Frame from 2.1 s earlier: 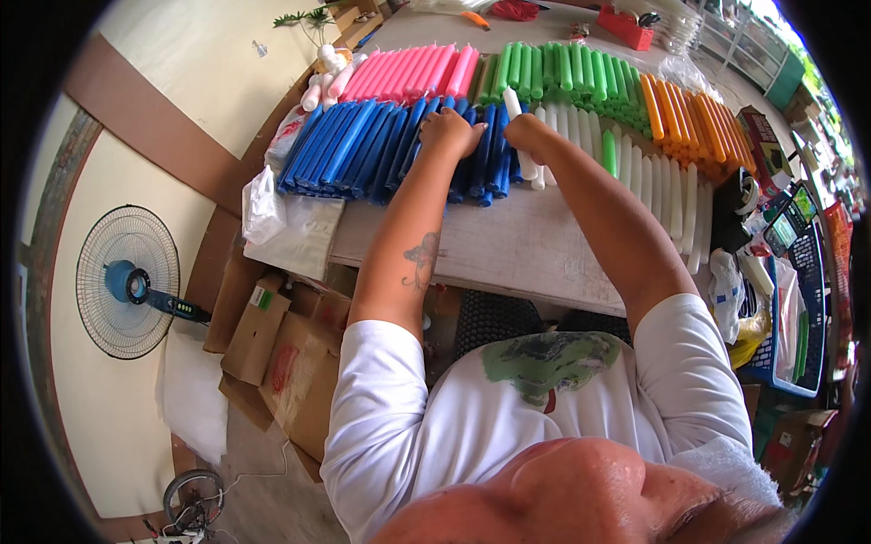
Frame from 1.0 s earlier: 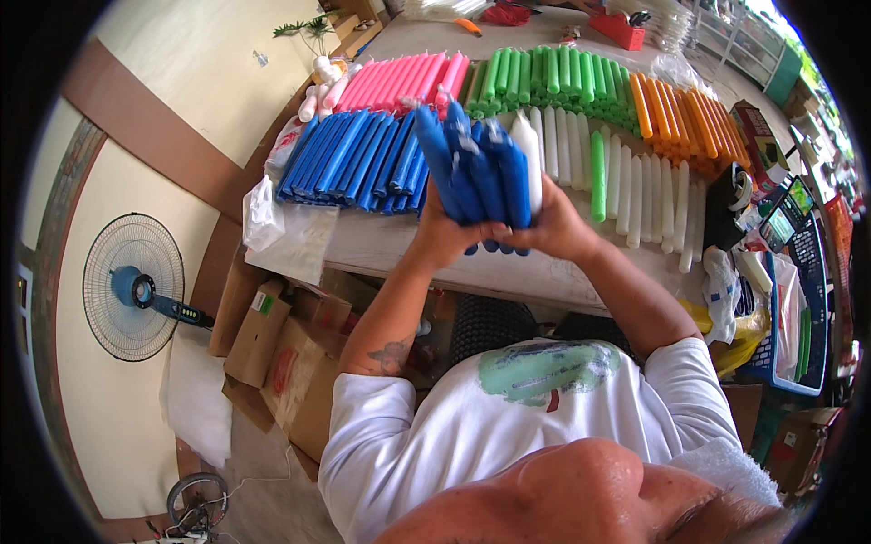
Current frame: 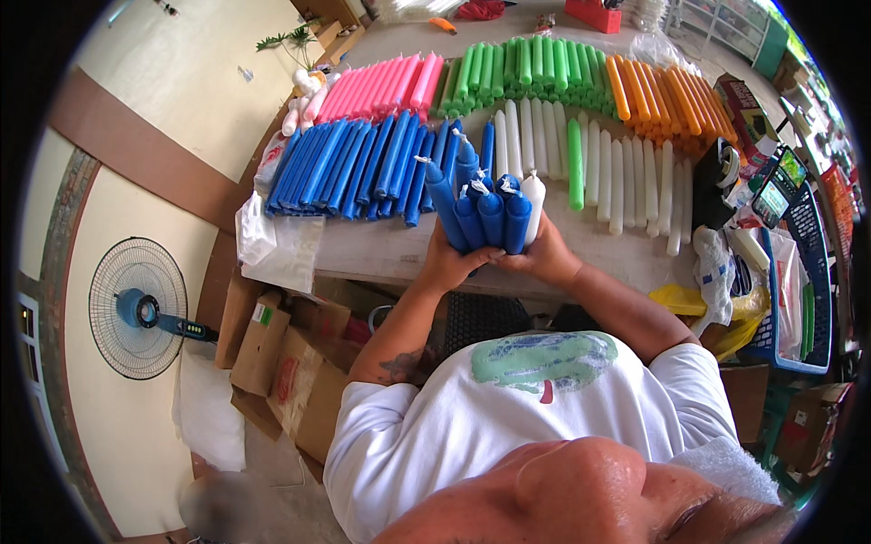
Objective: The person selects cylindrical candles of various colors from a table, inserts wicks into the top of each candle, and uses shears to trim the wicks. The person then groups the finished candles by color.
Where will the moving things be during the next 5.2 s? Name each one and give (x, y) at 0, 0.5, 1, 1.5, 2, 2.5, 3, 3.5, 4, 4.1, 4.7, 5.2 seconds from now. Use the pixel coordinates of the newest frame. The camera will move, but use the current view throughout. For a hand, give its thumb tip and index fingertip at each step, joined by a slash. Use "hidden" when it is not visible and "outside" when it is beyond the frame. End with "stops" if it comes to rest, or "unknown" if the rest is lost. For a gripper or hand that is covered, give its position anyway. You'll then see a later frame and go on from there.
white candle: (532, 212) (515, 216) (522, 208) (475, 136) (519, 102) (531, 75) (442, 75) (438, 77) (471, 17) (524, 73) (567, 181) (569, 186)
bunch of blue candles: (479, 211) (462, 207) (470, 200) (444, 150) (454, 161) (432, 167) stops
blue candle: hidden hidden hidden hidden (523, 157) (601, 160) stops
bunch of pink candles: (418, 82) (418, 82) (418, 82) (418, 82) (418, 82) (418, 82) (418, 82) (410, 86) (427, 72) (468, 116) (532, 202) (529, 206)
left hand: (500, 253)/(470, 198) (494, 253)/(470, 205) (499, 250)/(468, 200) (451, 143)/(451, 152) (467, 170)/(456, 152) (405, 104)/(388, 102) (397, 70)/(383, 87) (416, 70)/(412, 93) (458, 125)/(438, 87) (489, 178)/(467, 124) (539, 262)/(512, 181) (549, 249)/(538, 211)
right hand: (493, 261)/(505, 196) (487, 259)/(500, 213) (490, 255)/(498, 203) (443, 157)/(465, 173) (507, 138)/(524, 142) (533, 107)/(548, 106) (422, 78)/(438, 76) (411, 78)/(414, 89) (435, 117)/(444, 82) (466, 174)/(473, 127) (519, 257)/(537, 194) (522, 266)/(544, 202)

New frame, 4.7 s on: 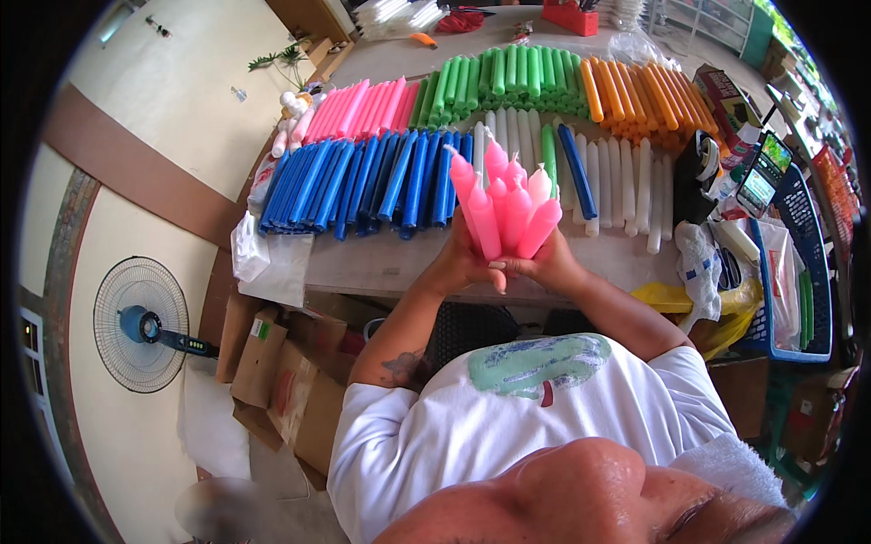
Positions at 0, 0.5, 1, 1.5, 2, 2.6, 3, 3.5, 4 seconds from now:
white candle: (539, 188) (542, 193) (549, 203) (482, 160) (421, 122) (404, 92) (451, 77) (590, 110) (693, 79)
bunch of pink candles: (504, 211) (502, 215) (505, 217) (469, 195) (409, 154) (380, 107) (384, 107) (374, 108) (374, 108)
pink candle: hidden hidden hidden hidden hidden hidden (442, 95) (571, 171) (571, 171)
left hand: (514, 268)/(484, 191) (522, 255)/(511, 218) (517, 259)/(513, 227) (499, 245)/(471, 183) (418, 145)/(433, 137) (385, 97)/(375, 80) (391, 110)/(369, 91) (433, 89)/(411, 63) (601, 78)/(577, 79)
right hand: (496, 264)/(511, 202) (500, 274)/(521, 209) (505, 276)/(521, 216) (481, 260)/(504, 191) (430, 142)/(441, 126) (387, 111)/(392, 114) (449, 112)/(466, 110) (603, 139)/(612, 127) (690, 90)/(693, 92)

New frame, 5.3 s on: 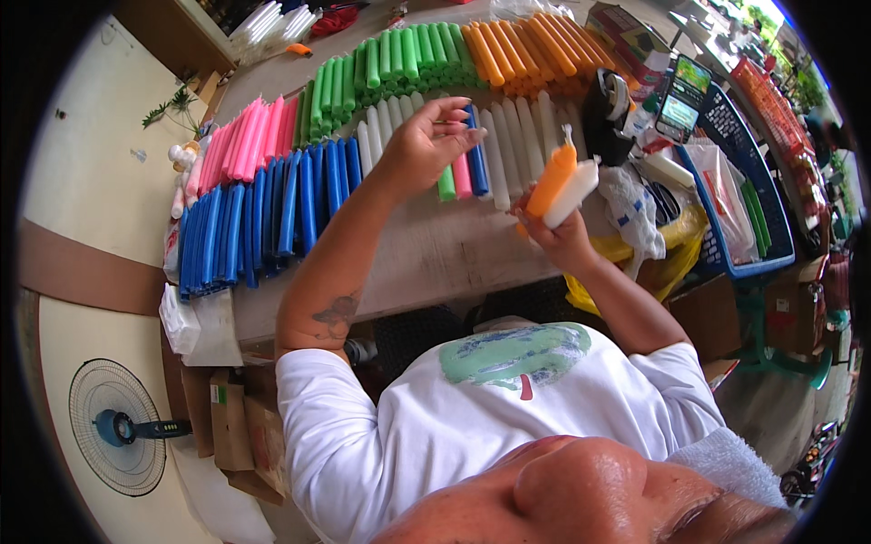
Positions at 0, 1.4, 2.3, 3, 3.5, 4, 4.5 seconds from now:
white candle: (569, 196) (582, 247) (575, 248) stops
orange candle: (550, 184) (567, 227) (571, 231) (556, 235) stops
red-handled cutter: hidden hidden hidden (656, 255) (642, 265) (632, 272) (627, 269)
left hand: (480, 139)/(468, 106) (550, 254)/(566, 229) (542, 256)/(557, 233) (554, 260)/(564, 229) (549, 260)/(569, 236) stops
right hand: (522, 219)/(524, 193) (619, 212)/(621, 195) (648, 155)/(639, 139) (653, 265)/(651, 258) (630, 289)/(633, 266) (622, 291)/(631, 268) (621, 294)/(627, 272)

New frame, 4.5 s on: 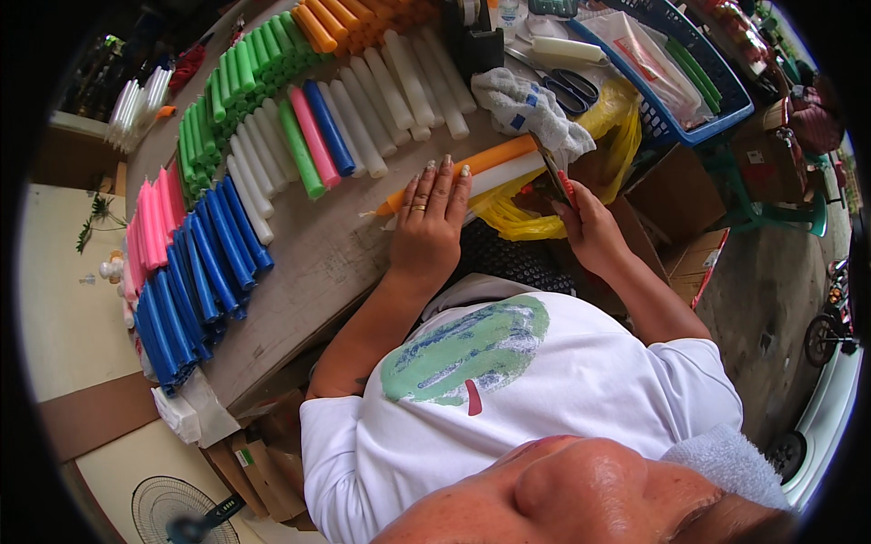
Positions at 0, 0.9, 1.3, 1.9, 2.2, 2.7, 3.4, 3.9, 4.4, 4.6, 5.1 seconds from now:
white candle: (478, 182) (393, 213) (396, 202) stops
orange candle: (459, 173) (452, 166) (449, 176) (481, 148) (482, 154) (482, 158) (480, 158) (482, 164) (483, 160) (484, 155) (481, 153)
red-handled cutter: (558, 177) (555, 174) (566, 155) (594, 160) (579, 163) (572, 154) (572, 154) (569, 159) (570, 161) (580, 159) (577, 155)
left hand: (450, 205)/(464, 173) (460, 210)/(452, 165) (480, 180)/(473, 147) (512, 152)/(508, 125) (515, 155)/(513, 129) (519, 156)/(515, 130) (519, 156)/(516, 129) (522, 163)/(519, 135) (519, 160)/(519, 134) (517, 154)/(515, 132) (504, 156)/(506, 133)
right hand: (561, 208)/(559, 181) (553, 198)/(562, 191) (565, 179)/(573, 171) (574, 198)/(580, 182) (569, 199)/(580, 197) (568, 186)/(575, 166) (567, 185)/(574, 178) (572, 198)/(584, 193) (569, 194)/(580, 187) (568, 192)/(578, 186) (555, 190)/(565, 185)

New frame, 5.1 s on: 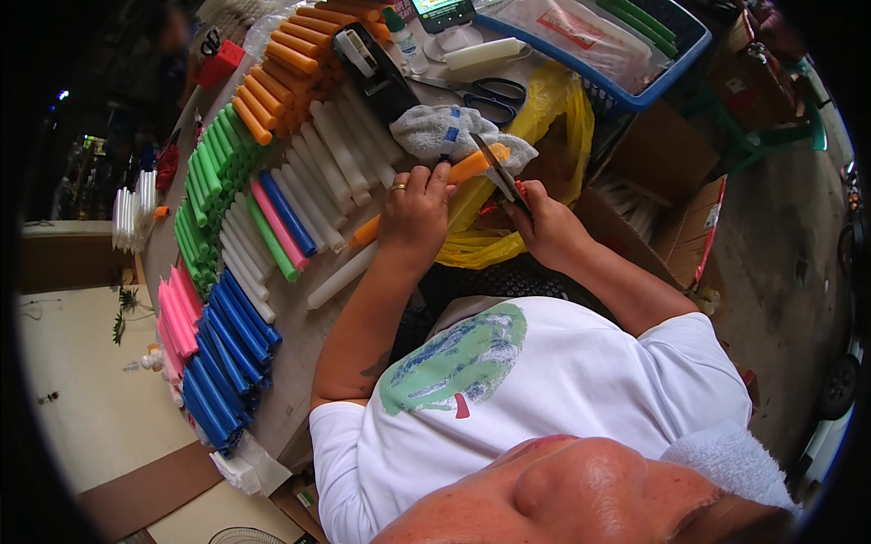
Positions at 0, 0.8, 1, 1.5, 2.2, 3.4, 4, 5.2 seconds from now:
white candle: (358, 267) (358, 267) (358, 267) (358, 267) (358, 267) (308, 281) (358, 207) (333, 235)
orange candle: (426, 194) (423, 198) (420, 202) (416, 206) (416, 202) (342, 267) (383, 197) (355, 238)
red-handled cutter: (504, 177) (507, 180) (526, 168) (497, 180) (533, 154) (456, 110) stops
left hand: (450, 190)/(445, 167) (455, 190)/(450, 168) (450, 193)/(444, 170) (448, 197)/(441, 175) (451, 206)/(426, 166) (320, 292)/(299, 270) (292, 262)/(262, 249) (297, 303)/(235, 303)
right hand: (509, 207)/(521, 197) (521, 214)/(536, 206) (525, 207)/(534, 193) (503, 214)/(518, 205) (528, 165)/(544, 144) (367, 269)/(344, 238) (362, 237)/(345, 215) (386, 234)/(357, 221)

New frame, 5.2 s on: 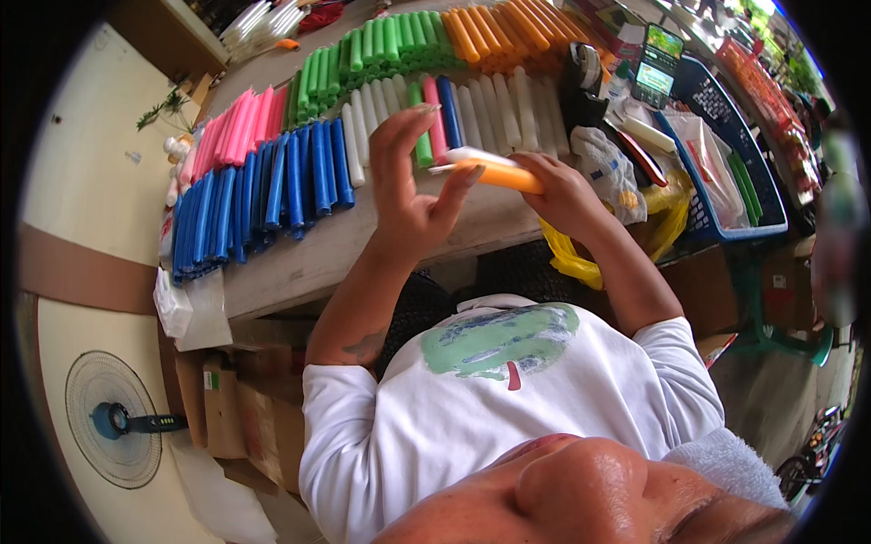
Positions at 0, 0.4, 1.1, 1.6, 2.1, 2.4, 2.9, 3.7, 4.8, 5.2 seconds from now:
white candle: (485, 159) (488, 169) (493, 185) stops
orange candle: (498, 175) (511, 204) (523, 201) (551, 201) stops
red-handled cutter: (636, 151) (636, 151) (623, 139) (667, 177) (625, 221) (625, 219) (618, 220) (614, 219) (617, 225) (621, 217)
left hand: (477, 167)/(441, 117) (502, 213)/(509, 176) (539, 213)/(544, 187) (563, 211)/(575, 187) (565, 213)/(584, 198) (566, 208)/(584, 194) (560, 210)/(583, 194) (561, 210)/(582, 193) (561, 214)/(580, 197) (568, 211)/(579, 190)
right hand: (524, 191)/(512, 165) (513, 214)/(506, 185) (631, 152)/(637, 150) (662, 200)/(666, 187) (615, 255)/(624, 238) (612, 254)/(623, 233) (609, 250)/(617, 233) (606, 248)/(611, 240) (606, 250)/(615, 254) (613, 247)/(619, 245)

